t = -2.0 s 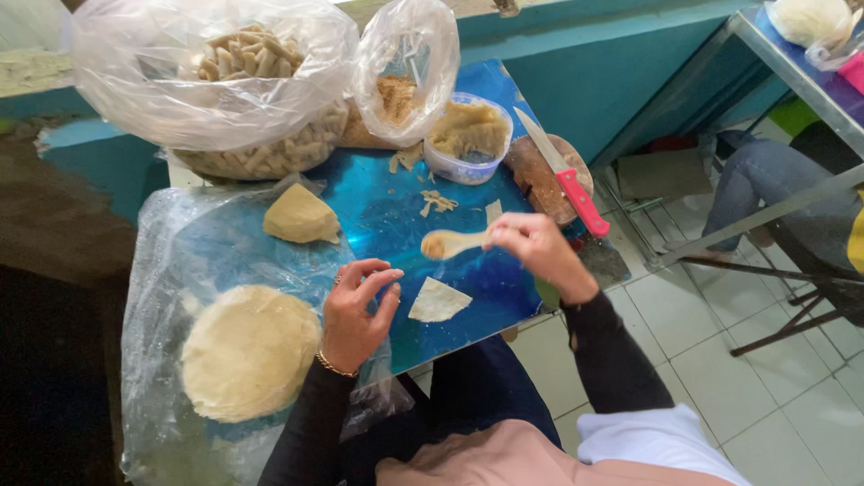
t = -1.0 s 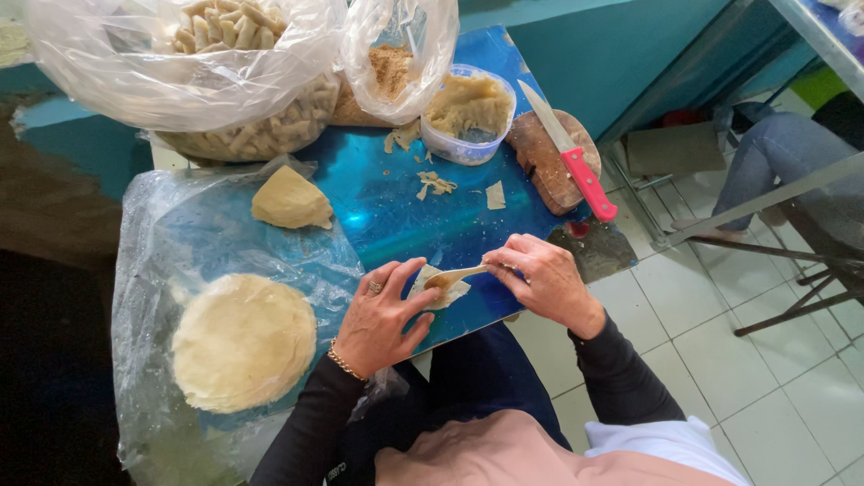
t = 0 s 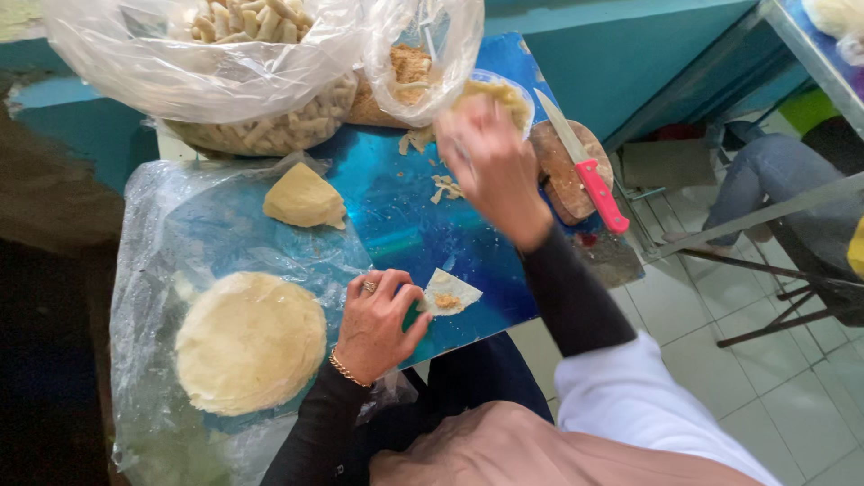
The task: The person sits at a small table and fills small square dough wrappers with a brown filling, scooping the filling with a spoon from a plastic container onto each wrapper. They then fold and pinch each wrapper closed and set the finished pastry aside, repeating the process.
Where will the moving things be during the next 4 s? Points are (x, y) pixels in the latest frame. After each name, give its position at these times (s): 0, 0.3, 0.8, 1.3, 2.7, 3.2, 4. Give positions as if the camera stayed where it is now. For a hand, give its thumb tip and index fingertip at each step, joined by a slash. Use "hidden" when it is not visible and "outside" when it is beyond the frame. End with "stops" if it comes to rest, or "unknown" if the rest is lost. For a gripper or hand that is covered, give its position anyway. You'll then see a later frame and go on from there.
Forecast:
small dough wrapper: (448, 294) (455, 297) (457, 301) (453, 292) (442, 284) (444, 279) (400, 182)
left hand: (425, 316)/(416, 303) (431, 311)/(425, 305) (447, 316)/(442, 294) (448, 316)/(452, 307) (438, 292)/(437, 291) (437, 287)/(433, 284) (402, 278)/(409, 257)
right hand: (451, 148)/(451, 133) (482, 302)/(490, 294) (472, 310)/(478, 295) (463, 321)/(462, 302) (451, 294)/(453, 283) (447, 285)/(452, 274) (411, 189)/(407, 179)

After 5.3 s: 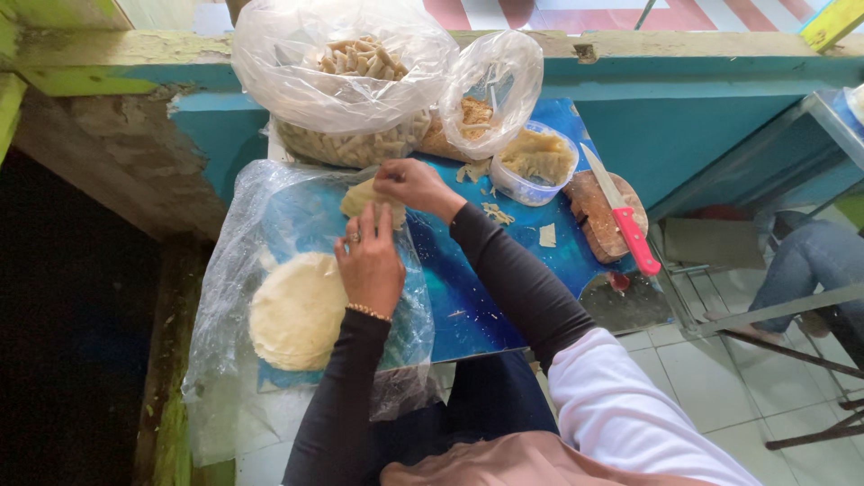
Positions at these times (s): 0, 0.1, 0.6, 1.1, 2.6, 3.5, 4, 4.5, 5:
small dough wrapper: (370, 192) (375, 179) (475, 270) (487, 273) (482, 274) (485, 276) (486, 277) (484, 279) (480, 280)
left hand: (386, 246)/(383, 209) (381, 239)/(378, 201) (429, 254)/(434, 236) (467, 290)/(468, 277) (469, 299)/(466, 284) stops
right hand: (377, 188)/(379, 184) (385, 171)/(384, 175) (490, 285)/(490, 281) (543, 208)/(542, 187) (556, 195)/(568, 171) (546, 209)/(543, 198) (532, 216)/(535, 202) (528, 219)/(534, 198) (506, 271)/(470, 262)

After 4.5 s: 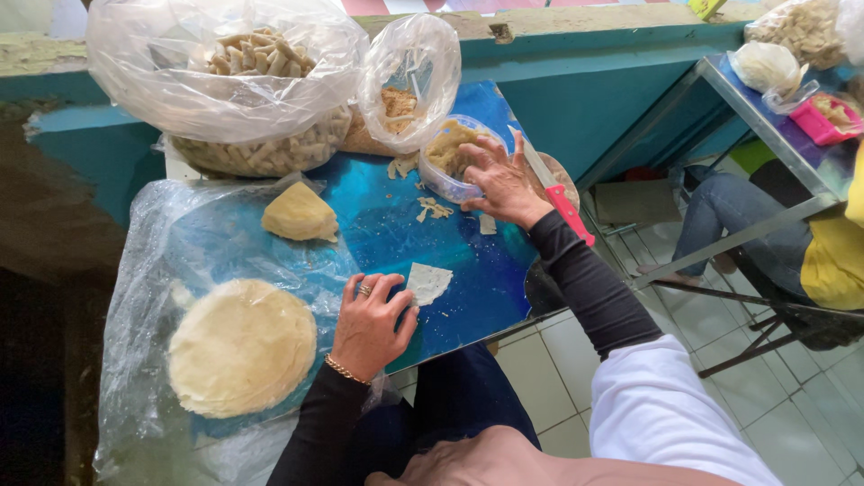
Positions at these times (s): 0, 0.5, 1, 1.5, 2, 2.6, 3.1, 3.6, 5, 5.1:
small beige spoon: (401, 119) (401, 119) (401, 119) (401, 119) (398, 112) (394, 103) (417, 99) (442, 238) (430, 85) (412, 114)
small dough wrapper: (427, 283) (423, 285) (425, 284) (417, 278) (414, 271) (416, 268) (423, 271) (432, 275) stops
left hand: (415, 312)/(411, 297) (413, 312)/(409, 299) (411, 313)/(407, 303) (406, 306)/(400, 295) (401, 300)/(394, 288) (404, 299)/(398, 287) (409, 300)/(405, 288) (410, 296)/(411, 268) (424, 298)/(423, 275) (420, 296)/(419, 273)
right hand: (465, 211)/(468, 189) (449, 270)/(410, 266) (463, 203)/(459, 176) (481, 198)/(475, 188) (398, 108)/(403, 108) (400, 106)/(393, 113) (438, 84)/(428, 84) (472, 219)/(461, 219) (452, 72)/(443, 70) (419, 92)/(415, 94)

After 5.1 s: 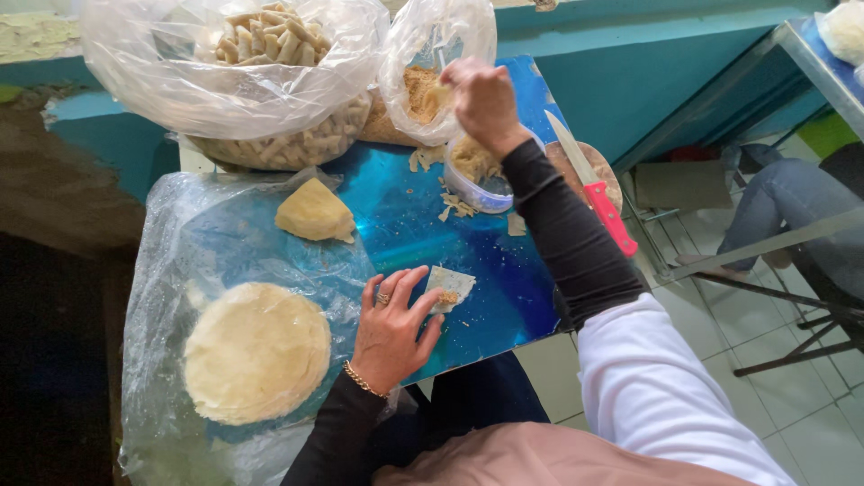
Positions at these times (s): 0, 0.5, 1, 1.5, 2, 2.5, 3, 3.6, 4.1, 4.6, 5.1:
small dough wrapper: (450, 289) (447, 293) (451, 296) (446, 287) (440, 282) (441, 281) (438, 281) (433, 270) (418, 248) hidden hidden
left hand: (437, 318)/(436, 293) (427, 311)/(422, 311) (443, 315)/(439, 300) (443, 304)/(439, 302) (441, 299)/(439, 296) (437, 293)/(433, 290) (432, 284)/(431, 282) (409, 264)/(411, 256) (381, 267)/(388, 247) (374, 273)/(378, 257) (354, 264)/(342, 235)
right hand: (444, 81)/(439, 82) (465, 278)/(474, 271) (463, 300)/(468, 278) (457, 311)/(454, 296) (447, 292)/(446, 284) (446, 288)/(446, 281) (443, 285)/(447, 278) (452, 278)/(438, 261) (423, 248)/(417, 235) (270, 123)/(258, 103) (314, 210)/(313, 199)

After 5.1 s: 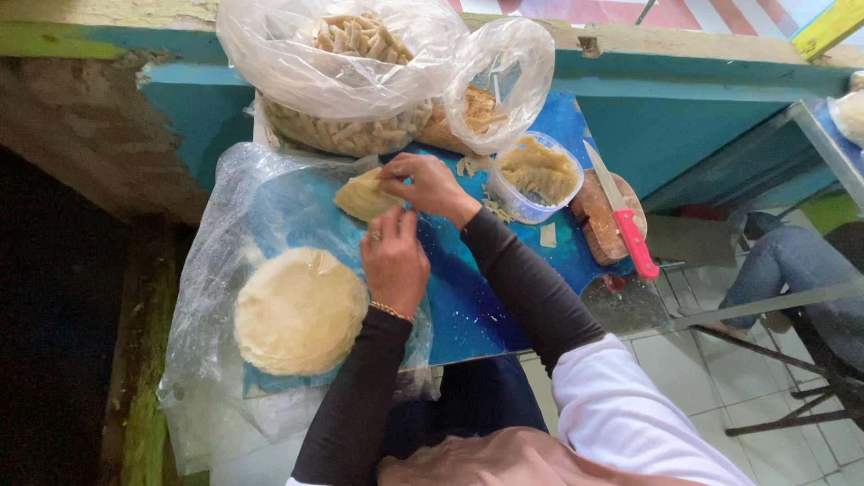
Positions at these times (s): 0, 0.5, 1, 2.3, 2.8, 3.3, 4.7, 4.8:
small beige spoon: (489, 121) (489, 121) (489, 121) (513, 195) (496, 259) (500, 253) (501, 114) (501, 114)
small dough wrapper: (373, 185) (449, 175) (481, 265) (488, 266) (496, 271) (494, 263) (485, 271) (486, 271)
left hand: (413, 239)/(409, 211) (395, 228)/(387, 198) (463, 283)/(460, 278) (467, 266)/(469, 248) (482, 293)/(492, 268) (480, 293)/(489, 270) (466, 277)/(464, 272) (471, 279)/(470, 270)
right hand: (383, 187)/(382, 179) (456, 170)/(453, 166) (510, 209)/(506, 201) (540, 189)/(535, 190) (516, 250)/(514, 248) (521, 240)/(520, 236) (501, 278)/(506, 272) (500, 276)/(503, 270)

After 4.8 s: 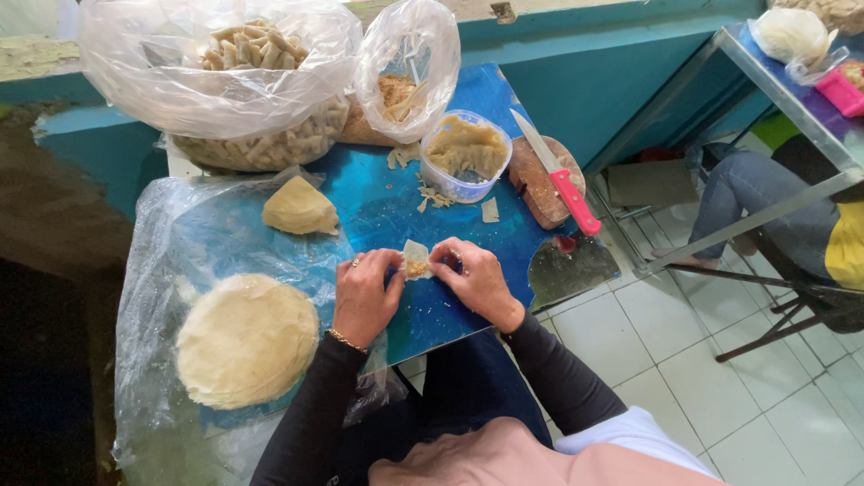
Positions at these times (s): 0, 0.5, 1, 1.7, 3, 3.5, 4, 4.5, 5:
left hand: (402, 273)/(399, 265) (410, 274)/(409, 269) (406, 274)/(405, 269) (402, 255)/(398, 251) (405, 264)/(401, 262) stops
right hand: (431, 264)/(434, 257) (435, 269)/(434, 248) (422, 278)/(420, 262) (417, 258)/(419, 253) (462, 192)/(458, 182) (436, 247)/(399, 238) (440, 249)/(405, 247) (447, 237)/(427, 229) (415, 253)/(421, 249)

